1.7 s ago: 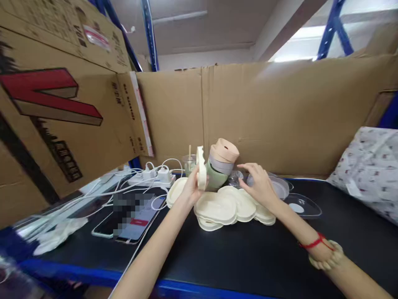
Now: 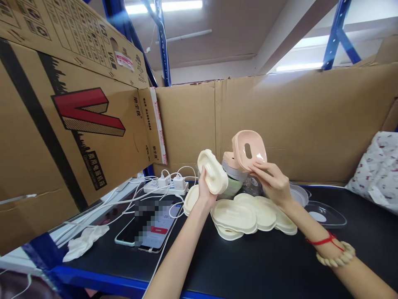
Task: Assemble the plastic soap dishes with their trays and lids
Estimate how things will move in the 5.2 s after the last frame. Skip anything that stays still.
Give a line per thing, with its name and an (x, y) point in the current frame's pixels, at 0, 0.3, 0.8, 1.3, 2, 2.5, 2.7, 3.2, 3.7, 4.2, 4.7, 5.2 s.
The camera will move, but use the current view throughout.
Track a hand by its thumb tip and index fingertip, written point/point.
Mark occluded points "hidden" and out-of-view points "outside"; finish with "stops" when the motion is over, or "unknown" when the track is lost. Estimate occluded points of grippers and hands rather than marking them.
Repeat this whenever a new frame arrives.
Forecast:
cream soap dish base: (213, 172) (224, 178) (232, 179) (251, 190) (256, 199) (245, 188) (243, 183) (255, 192) (256, 193) (258, 193) (259, 193) (257, 196)
pink soap dish tray: (249, 150) (264, 160) (239, 181) (252, 193) (258, 199) (246, 189) (245, 185) (257, 195) (253, 191) (251, 187) (262, 197) (260, 200)
clear soap dish lid: (323, 215) (323, 215) (323, 215) (323, 215) (323, 215) (323, 215) (322, 214) (337, 165) (272, 190) (267, 187) (278, 196) (276, 199)
left hand: (205, 163)/(212, 166) (217, 167)/(221, 172) (229, 170)/(232, 172) (250, 183)/(246, 182) (259, 190)/(253, 196) (237, 181)/(240, 178) (239, 182)/(240, 174) (248, 183)/(252, 183) (247, 181)/(251, 178) (252, 183)/(245, 175) (269, 198)/(257, 178) (265, 198)/(247, 169)
right hand: (256, 172)/(246, 168) (268, 186)/(262, 179) (250, 204)/(237, 202) (257, 189)/(250, 179) (271, 184)/(260, 182) (320, 203)/(316, 196) (307, 199)/(318, 200) (310, 172)/(308, 160) (265, 209)/(258, 191) (259, 208)/(262, 175) (274, 191)/(260, 179) (268, 196)/(263, 186)

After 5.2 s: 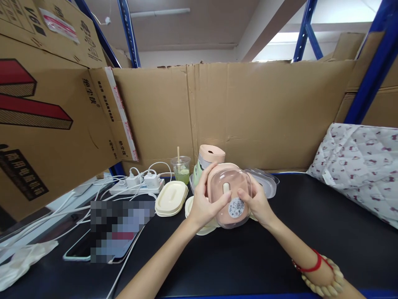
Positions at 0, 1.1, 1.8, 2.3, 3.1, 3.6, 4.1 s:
cream soap dish base: (226, 190) (226, 200) (226, 202) (224, 200) hidden hidden hidden
pink soap dish tray: (228, 194) (230, 203) (228, 205) (226, 204) (269, 154) (306, 183) hidden
clear soap dish lid: (231, 198) (235, 197) (231, 197) (230, 197) (277, 150) (310, 179) hidden
left hand: (232, 192)/(217, 163) (217, 178)/(231, 180) (211, 179)/(232, 185) (209, 180)/(228, 183) (217, 177)/(209, 164) (202, 172)/(200, 169) (200, 171)/(200, 168)
right hand: (235, 189)/(233, 179) (236, 178)/(234, 167) (228, 213)/(221, 178) (225, 221)/(216, 180) (276, 157)/(271, 157) (304, 175)/(320, 178) unknown

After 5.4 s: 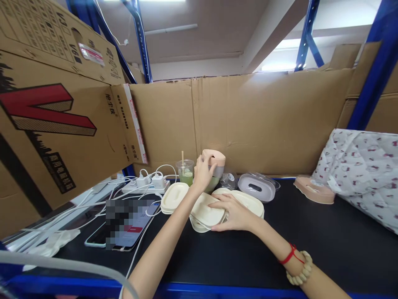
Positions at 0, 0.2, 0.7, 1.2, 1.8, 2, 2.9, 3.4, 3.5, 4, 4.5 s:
pink soap dish tray: (215, 157) (214, 156) (215, 155) (228, 167) (214, 177) (221, 183) (224, 190) (216, 192) (215, 192) (222, 198) (231, 202)
cream soap dish base: (208, 210) (208, 209) (237, 169) (244, 169) (231, 173) (221, 181) (221, 188) (216, 190) (214, 189) (220, 195) (226, 198)
left hand: (214, 164)/(214, 156) (213, 164)/(214, 160) (212, 176)/(209, 169) (225, 185)/(222, 181) (216, 175)/(213, 170) (220, 180)/(213, 173) (219, 180)/(216, 188) (207, 174)/(217, 178) (206, 175)/(217, 178) (212, 181)/(223, 183) (217, 182)/(228, 182)
right hand: (211, 234)/(205, 210) (212, 232)/(206, 208) (230, 185)/(236, 184) (228, 188)/(239, 188) (229, 200)/(237, 171) (228, 188)/(235, 167) (231, 182)/(226, 175) (253, 178)/(258, 170) (266, 178)/(267, 172) (266, 187)/(267, 182) (262, 183)/(262, 180)

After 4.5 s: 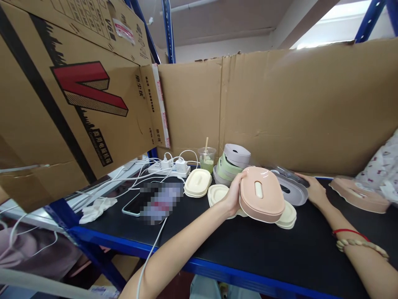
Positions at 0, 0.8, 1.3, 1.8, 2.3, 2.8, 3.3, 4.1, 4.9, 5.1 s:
pink soap dish tray: (261, 194) (256, 181) (259, 182) (257, 176) (254, 175) (294, 147) (378, 191) (365, 185) stops
cream soap dish base: (259, 189) (256, 180) (257, 180) hidden hidden hidden hidden hidden hidden hidden
clear soap dish lid: (292, 177) (280, 177) (271, 174) (263, 172) (258, 174) (300, 142) (383, 186) (368, 178) stops
lavender soap dish tray: (237, 154) (237, 154) (237, 154) (237, 154) (237, 154) (237, 154) (237, 154) (237, 154) (238, 139) (237, 145)
lavender soap dish tray: (292, 189) (292, 189) (292, 189) (292, 189) (292, 189) (292, 189) (292, 189) (289, 187) (290, 187) (301, 181)
left hand: (247, 172)/(258, 173) (244, 166)/(258, 167) (242, 163)/(257, 166) (251, 169)/(254, 167) (252, 165)/(248, 160) (246, 165)/(243, 161) (250, 169)/(243, 164) (237, 170)/(239, 167) (241, 156)/(234, 150) (231, 151)/(224, 155)
right hand: (291, 179)/(291, 176) (272, 181)/(271, 177) (263, 196)/(261, 177) (265, 192)/(268, 168) (262, 192)/(264, 160) (320, 155)/(316, 146) (353, 173)/(376, 169) (284, 177)/(281, 172) (294, 176)/(284, 176) (309, 173)/(298, 171)

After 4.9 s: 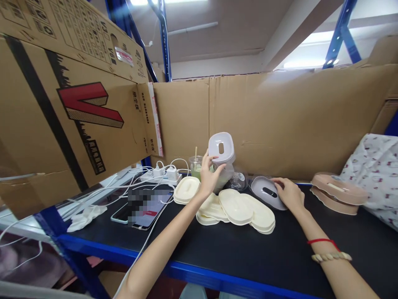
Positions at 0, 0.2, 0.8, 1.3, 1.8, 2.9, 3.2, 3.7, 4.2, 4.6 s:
lavender soap dish tray: (221, 149) (220, 154) (232, 169) (231, 178) (232, 183) (230, 190) (233, 193) (231, 191) (233, 194) (234, 192)
lavender soap dish tray: (269, 193) (278, 187) (297, 211) stops
cream soap dish base: (236, 205) (236, 205) (236, 205) (244, 206) (237, 184) (233, 191) (234, 195) (231, 193) stops
clear soap dish lid: hidden (280, 187) (280, 187) (280, 187) (280, 187) (280, 187) (280, 187) (281, 186) (264, 182) (266, 166)
left hand: (224, 164)/(218, 159) (215, 160)/(209, 163) (219, 175)/(225, 167) (227, 172)/(230, 175) (225, 175)/(221, 172) (221, 178)/(226, 179) (224, 180)/(226, 182) (221, 179)/(222, 181) (224, 182)/(226, 184) (224, 179)/(227, 181)
right hand: (275, 183)/(268, 182) (287, 179)/(279, 178) (256, 184)/(253, 183) (244, 191)/(242, 189) (243, 184)/(241, 175) (276, 192)/(277, 195) (275, 191)/(277, 194) (275, 186)/(278, 181) (260, 187)/(262, 180) (265, 176)/(268, 165)

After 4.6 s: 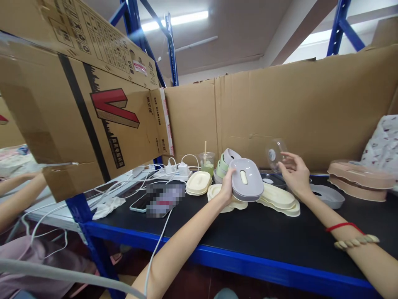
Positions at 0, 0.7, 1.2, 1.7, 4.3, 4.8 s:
lavender soap dish tray: (246, 179) (248, 178) (250, 173) (262, 161) (319, 183) (320, 182)
cream soap dish base: (244, 177) (250, 176) (252, 174) (264, 159) hidden hidden
clear soap dish lid: (276, 155) (247, 172) (246, 167) (260, 152) (318, 176) (319, 175)
left hand: (235, 167)/(238, 170) (244, 169)/(247, 171) (239, 165)/(244, 167) (236, 162)/(243, 164) unknown
right hand: (276, 164)/(278, 154) (251, 170)/(251, 163) (252, 167)/(246, 172) (272, 158)/(269, 155) (327, 174)/(347, 179) unknown

